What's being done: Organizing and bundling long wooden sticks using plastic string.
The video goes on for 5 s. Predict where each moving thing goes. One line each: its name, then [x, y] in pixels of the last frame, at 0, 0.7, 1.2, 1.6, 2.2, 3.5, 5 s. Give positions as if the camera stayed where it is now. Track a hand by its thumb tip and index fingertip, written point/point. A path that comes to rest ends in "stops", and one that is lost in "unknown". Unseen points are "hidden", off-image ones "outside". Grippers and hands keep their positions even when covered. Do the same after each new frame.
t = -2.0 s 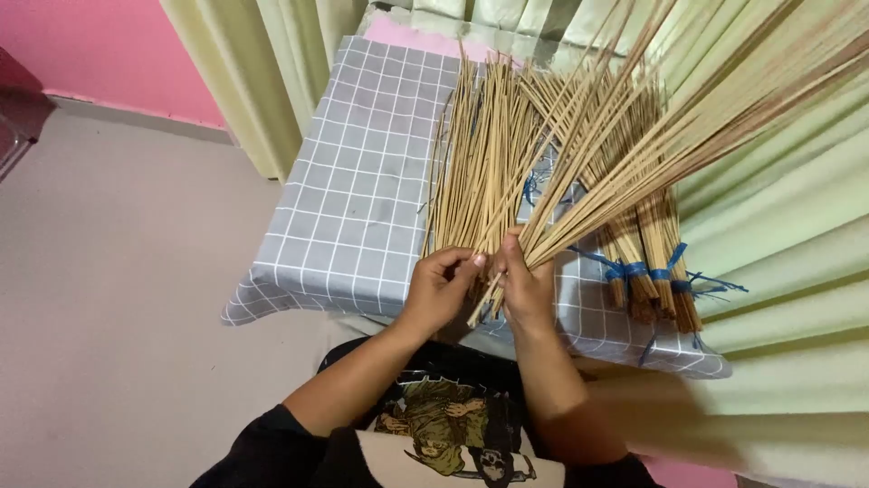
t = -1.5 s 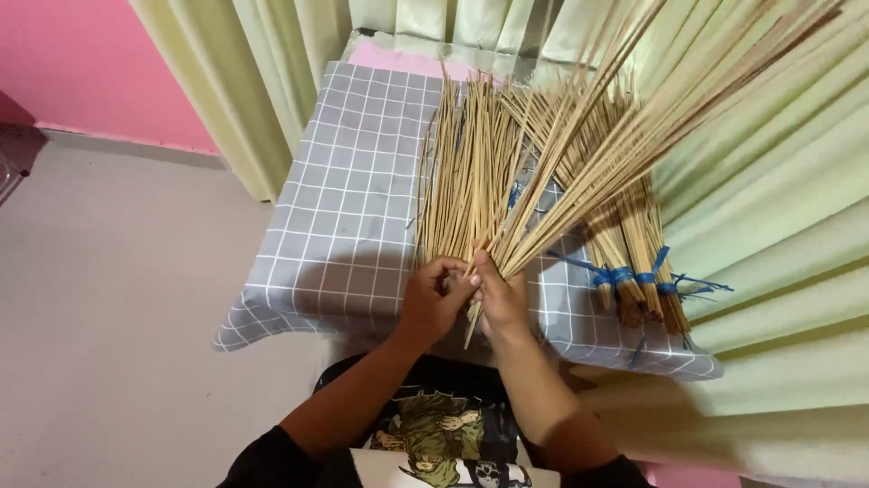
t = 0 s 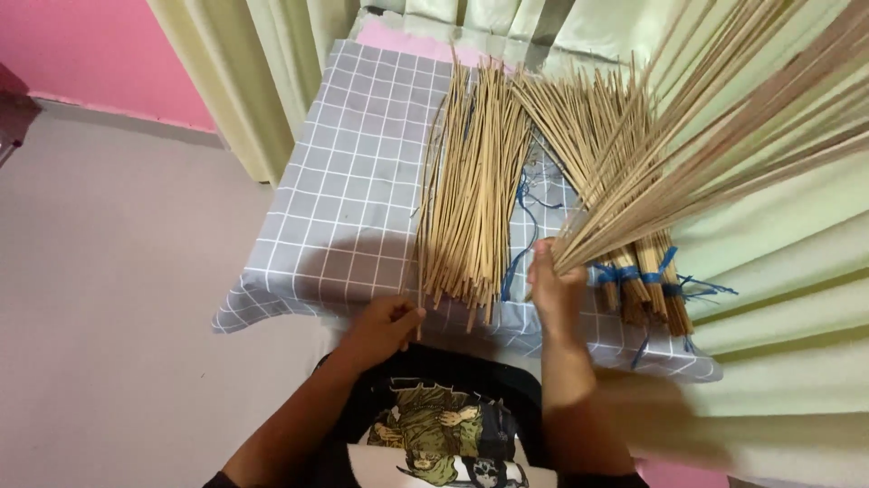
bundle of long wooden sticks: [699, 156] [691, 145] [689, 162] [690, 159] [699, 156] [692, 168] [642, 151]
thin wooden stick: [424, 224] [425, 165] [425, 161] [419, 153] [416, 155] [372, 152] hidden
left hand: [418, 311]/[421, 322] [398, 256]/[389, 237] [399, 238]/[389, 247] [384, 228]/[378, 236] [381, 219]/[369, 232] [330, 230]/[326, 219] [490, 287]/[490, 271]

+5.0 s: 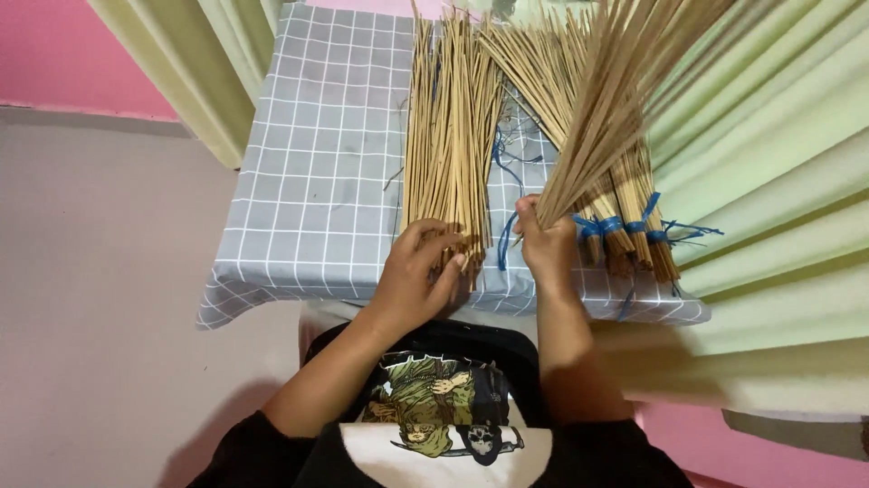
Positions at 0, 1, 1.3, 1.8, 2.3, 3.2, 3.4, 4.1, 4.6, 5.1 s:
bundle of long wooden sticks: [608, 102] [272, 114] [272, 112] [215, 138] [399, 130] [593, 100] [604, 102] [609, 99] [639, 102] [660, 139]
thin wooden stick: hidden hidden hidden hidden hidden hidden hidden [398, 130] [509, 140] [554, 100]
left hand: [461, 257]/[461, 240] [365, 158]/[390, 209] [380, 171]/[396, 210] [368, 188]/[384, 231] [454, 227]/[451, 267] [414, 210]/[398, 217] [411, 220]/[408, 215] [394, 201]/[404, 201] [434, 222]/[441, 227] [457, 233]/[456, 229]
right hand: [522, 201]/[522, 207] [423, 266]/[423, 233] [429, 268]/[429, 253] [414, 254]/[427, 212] [416, 316]/[406, 308] [523, 213]/[531, 243] [528, 208]/[535, 238] [516, 204]/[499, 206] [490, 197]/[474, 197] [489, 199]/[476, 199]

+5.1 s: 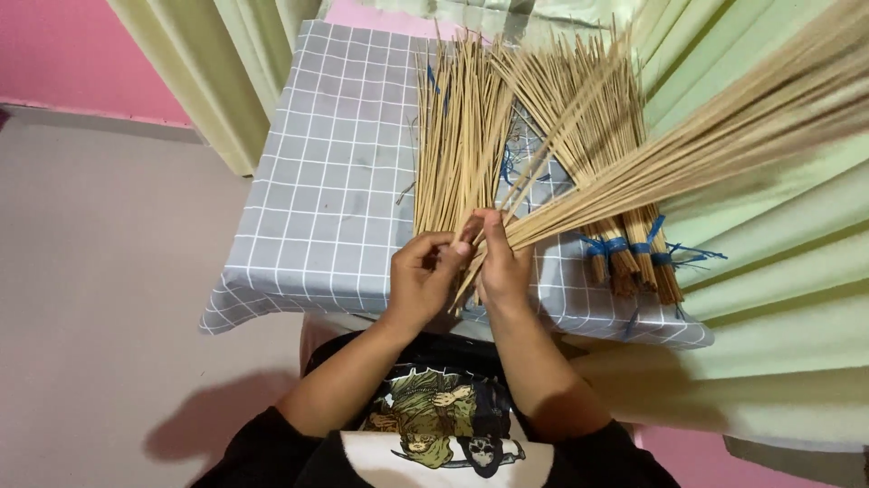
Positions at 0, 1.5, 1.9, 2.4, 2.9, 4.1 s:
bundle of long wooden sticks: [665, 163] [373, 105] [318, 62] [292, 81] [325, 123] [285, 135]
left hand: [465, 247]/[465, 244] [442, 172]/[431, 187] [374, 85]/[356, 114] [367, 123]/[370, 160] [442, 211]/[420, 233] [438, 219]/[423, 239]
right hand: [497, 215]/[484, 215] [413, 256]/[427, 271] [509, 245]/[527, 210] [471, 252]/[477, 228] [424, 278]/[449, 294] [428, 288]/[464, 298]

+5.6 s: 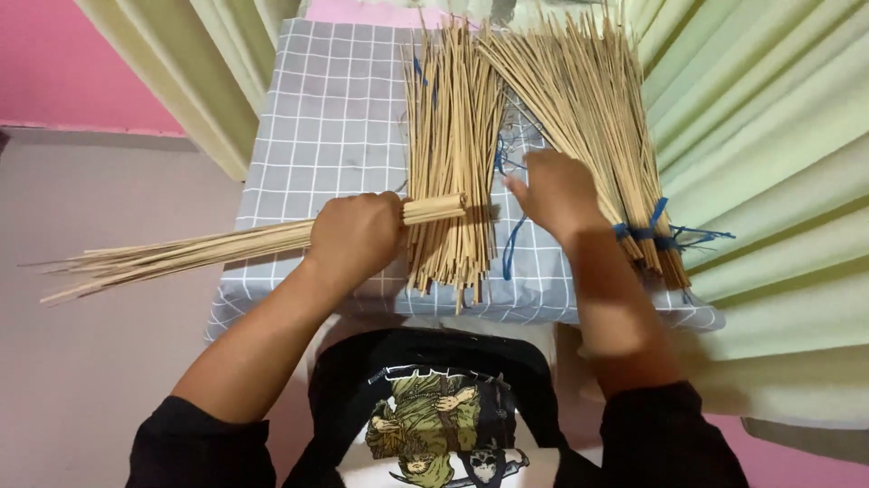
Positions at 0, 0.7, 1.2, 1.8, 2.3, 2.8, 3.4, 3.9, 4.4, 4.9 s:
bundle of long wooden sticks: [265, 240] [274, 214] [267, 213] [267, 203] [281, 209] [321, 221] [342, 233] [364, 231] [366, 233] [327, 223]
blue plastic string: [520, 217] [663, 10] [754, 94] [828, 162] [499, 159] [494, 193] [520, 211] [492, 230] [493, 235] [496, 211]
left hand: [392, 218]/[381, 226] [391, 192]/[377, 192] [393, 184]/[374, 184] [407, 177]/[386, 175] [424, 198]/[411, 199] [450, 223]/[431, 199] [431, 238]/[476, 173] [441, 254]/[491, 195] [445, 250]/[497, 204] [430, 218]/[476, 177]
right hand: [511, 178]/[526, 167] outside unknown

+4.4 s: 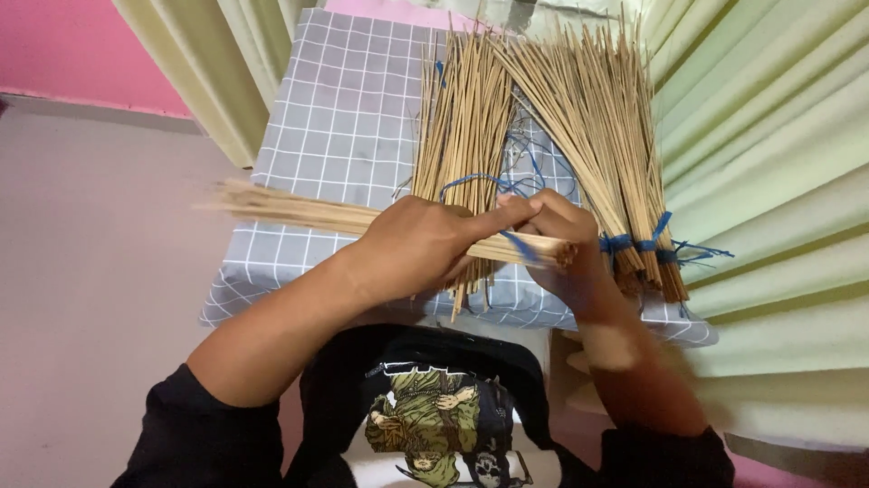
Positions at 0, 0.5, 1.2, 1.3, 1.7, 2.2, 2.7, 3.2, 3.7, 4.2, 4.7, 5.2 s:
bundle of long wooden sticks: [387, 225] [347, 212] [328, 235] [326, 237] [354, 238] [315, 219] [313, 206] [336, 215] [311, 216] [276, 204] [323, 223] [322, 221]
blue plastic string: [511, 236] [518, 211] [496, 216] [494, 216] [514, 281] [492, 252] [474, 212] [484, 222] [499, 255] [444, 191] [475, 247] [488, 268]
left hand: [464, 247]/[520, 205] [450, 214]/[500, 177] [441, 220]/[475, 186] [443, 219]/[478, 181] [477, 272]/[510, 243] [457, 242]/[489, 220] [429, 198]/[459, 173] [441, 202]/[470, 175] [448, 237]/[481, 219] [395, 184]/[425, 151] [446, 232]/[463, 204] [455, 270]/[472, 228]
right hand: [499, 217]/[500, 229] [538, 283]/[528, 264] [476, 250]/[469, 244] [478, 273]/[468, 258] [539, 218]/[526, 221] [523, 273]/[513, 270] [470, 306]/[465, 308] [494, 236]/[487, 235] [524, 260]/[536, 267] [446, 292]/[423, 248] [489, 239]/[477, 223] [532, 217]/[529, 225]

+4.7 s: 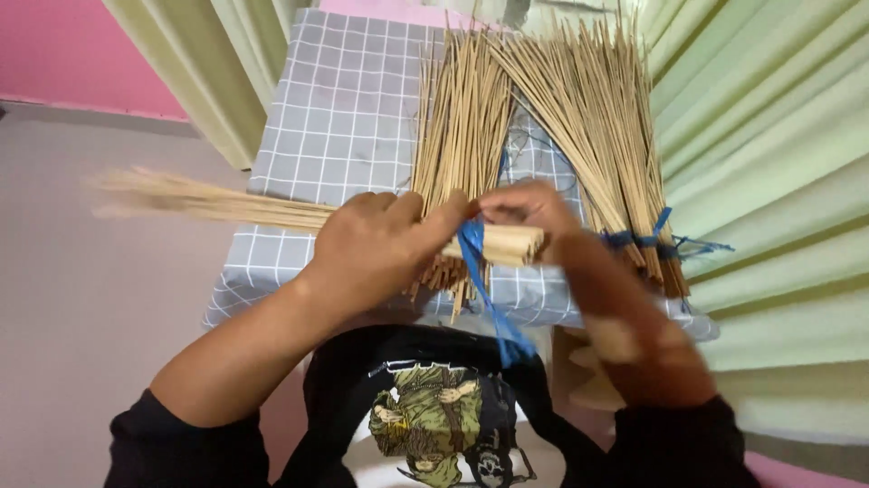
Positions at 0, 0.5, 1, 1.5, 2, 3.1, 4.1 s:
bundle of long wooden sticks: [319, 218] [318, 217] [287, 211] [284, 232] [316, 242] [460, 119] [473, 148]
blue plastic string: [471, 240] [484, 260] [464, 233] [464, 222] [467, 232] [544, 275] [484, 264]
left hand: [441, 225]/[458, 196] [452, 263]/[467, 221] [418, 227]/[444, 207] [421, 220]/[439, 198] [427, 236]/[443, 202] [528, 298]/[538, 265] [468, 252]/[478, 241]
right hand: [486, 232]/[473, 217] [526, 208]/[524, 216] [517, 227]/[535, 231] [478, 269]/[463, 262] [493, 238]/[476, 230] [541, 276]/[535, 271] [509, 248]/[562, 212]

